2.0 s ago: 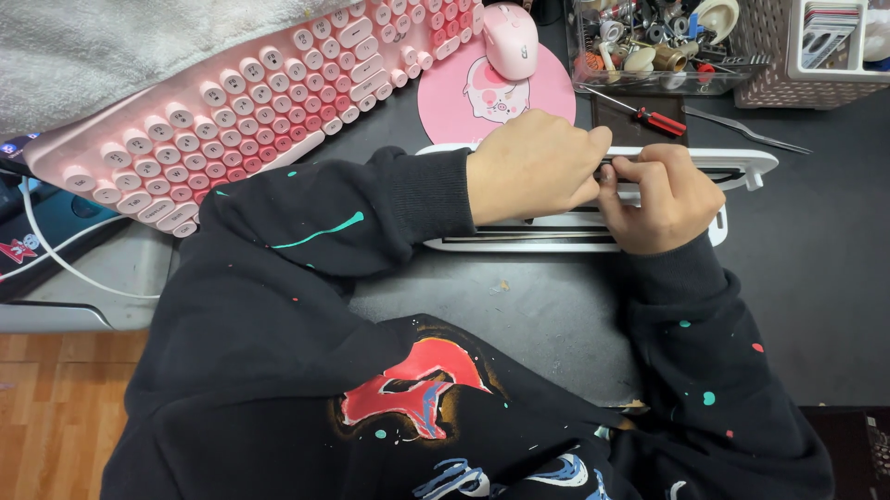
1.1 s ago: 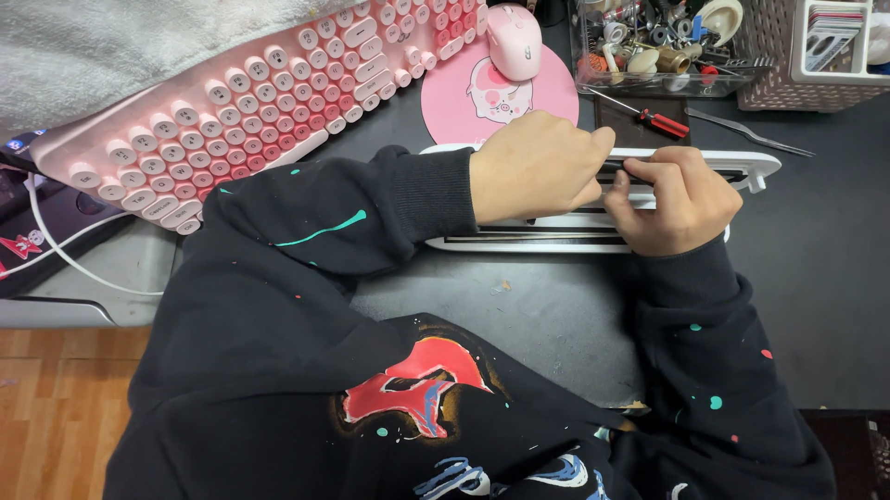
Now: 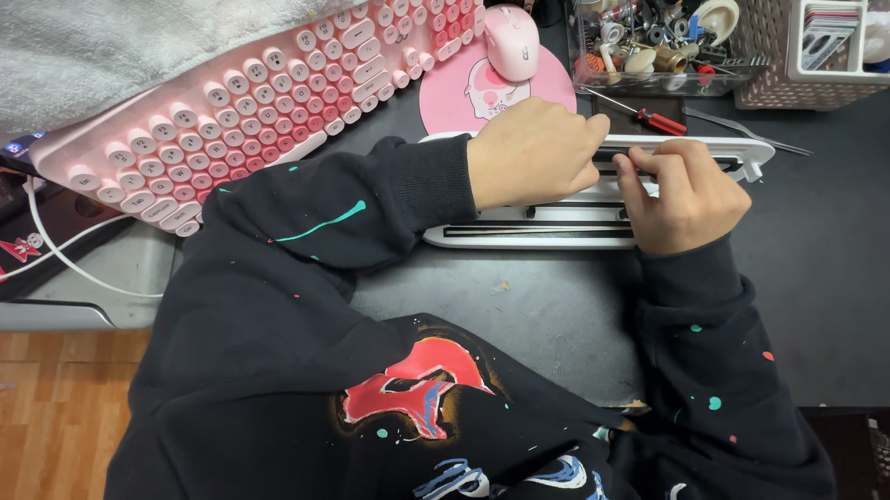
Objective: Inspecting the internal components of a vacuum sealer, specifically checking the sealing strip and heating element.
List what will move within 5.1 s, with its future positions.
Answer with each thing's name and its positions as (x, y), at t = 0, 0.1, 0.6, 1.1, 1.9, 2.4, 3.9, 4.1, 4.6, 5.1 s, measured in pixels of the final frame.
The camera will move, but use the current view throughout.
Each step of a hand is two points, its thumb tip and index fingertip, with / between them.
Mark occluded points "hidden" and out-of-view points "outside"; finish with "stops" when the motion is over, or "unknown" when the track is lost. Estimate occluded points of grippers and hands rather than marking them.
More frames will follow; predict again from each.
left hand: (585, 157)/(570, 147) (585, 157)/(571, 145) (584, 160)/(572, 149) (585, 160)/(572, 149) (588, 158)/(572, 147) (587, 157)/(572, 147) (448, 136)/(454, 128) (441, 138)/(457, 125) (428, 111)/(453, 121) (566, 174)/(545, 136)
right hand: (626, 147)/(642, 158) (624, 146)/(649, 160) (639, 156)/(648, 161) (635, 150)/(646, 159) (643, 153)/(656, 160) (646, 152)/(656, 159) stops

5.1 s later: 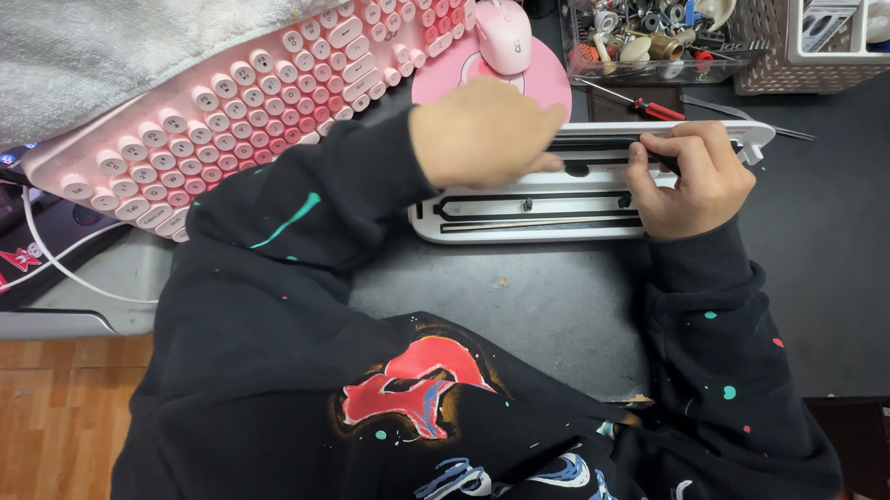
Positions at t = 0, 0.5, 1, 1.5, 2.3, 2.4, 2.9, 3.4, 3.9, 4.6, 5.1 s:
left hand: (558, 167)/(536, 128) (574, 156)/(551, 140) (570, 154)/(550, 143) (571, 155)/(545, 144) (589, 152)/(562, 141) stops
right hand: (643, 137)/(651, 143) (620, 149)/(634, 146) (620, 149)/(632, 148) (622, 146)/(632, 157) (619, 141)/(640, 155) (619, 141)/(643, 156) (622, 142)/(645, 157) (627, 143)/(647, 156) (627, 140)/(659, 152) (642, 142)/(654, 157) (637, 138)/(682, 151)

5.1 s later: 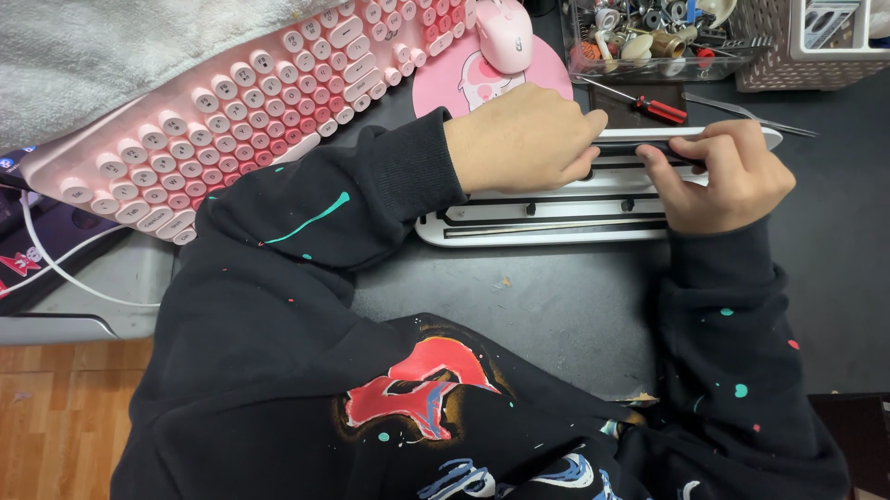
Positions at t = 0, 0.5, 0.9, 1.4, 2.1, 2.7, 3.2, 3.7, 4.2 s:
right hand: (640, 137)/(685, 150) (652, 144)/(684, 154) (659, 143)/(684, 158) (655, 137)/(698, 154) (676, 145)/(691, 154) (676, 139)/(691, 145) (682, 144)/(689, 148) (680, 139)/(706, 146) (691, 140)/(707, 147)

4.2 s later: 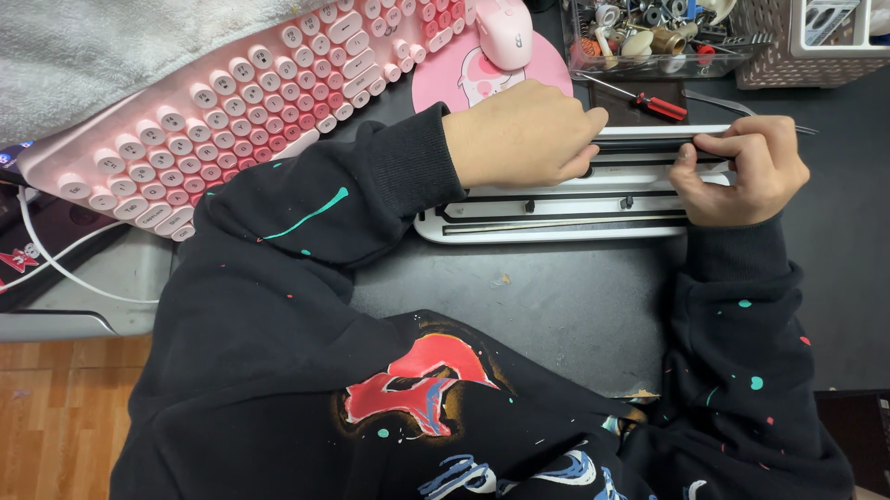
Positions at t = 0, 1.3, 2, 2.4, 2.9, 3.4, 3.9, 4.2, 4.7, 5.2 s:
right hand: (690, 137)/(706, 145) (701, 136)/(710, 140) (705, 133)/(750, 133) (706, 141)/(754, 133) (715, 140)/(750, 140) (725, 144)/(752, 144) (729, 131)/(750, 148) (743, 157)/(751, 150) (744, 145)/(752, 163) (739, 142)/(751, 169)

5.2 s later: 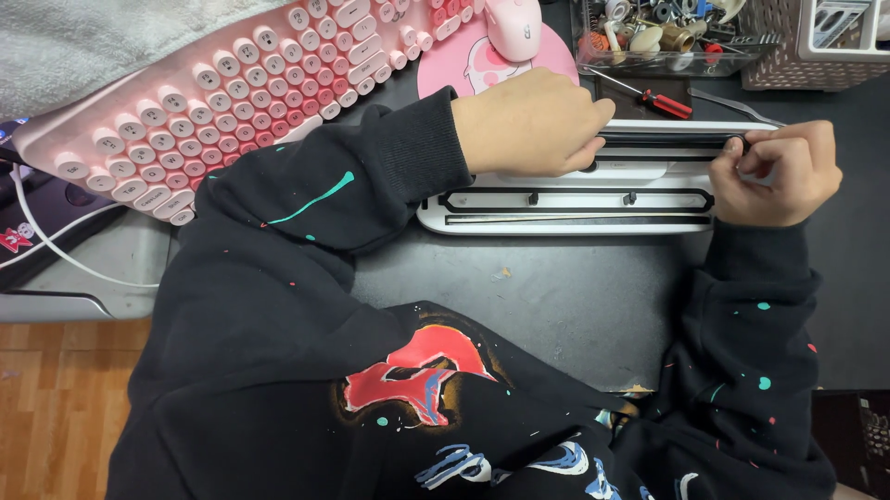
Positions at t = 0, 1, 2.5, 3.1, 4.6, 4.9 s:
left hand: (597, 143)/(575, 125) (600, 151)/(577, 132) (599, 153)/(575, 135) (455, 130)/(463, 118) (507, 122)/(485, 117) (510, 131)/(493, 115)
right hand: (744, 142)/(755, 170) (739, 142)/(736, 130) (756, 162)/(738, 131) (753, 148)/(744, 126) stops

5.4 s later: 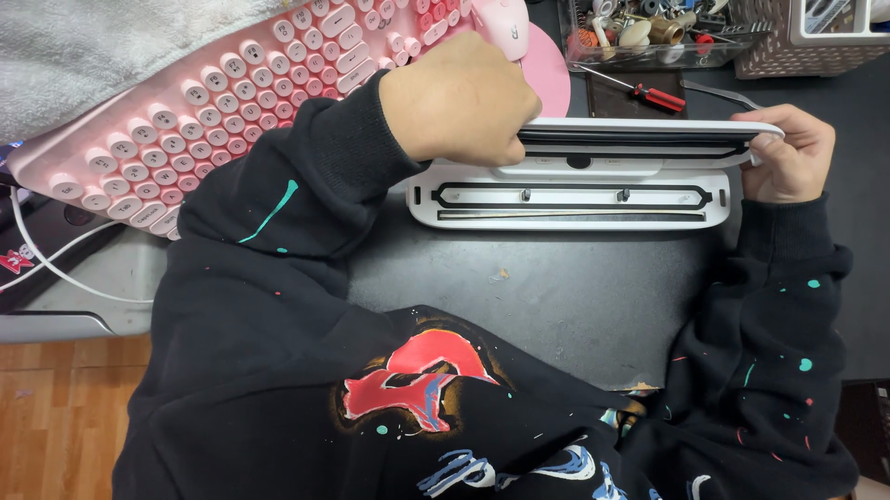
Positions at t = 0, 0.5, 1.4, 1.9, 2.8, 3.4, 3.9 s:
black rubber sealing strip: (597, 136) (597, 137) (596, 136) (596, 136) (595, 137) (592, 120) (589, 116)
left hand: (510, 135)/(483, 123) (531, 134)/(484, 131) (556, 138)/(524, 130) (561, 139)/(522, 131) (435, 146)/(451, 115) (438, 106)/(450, 86) (519, 108)/(472, 93)

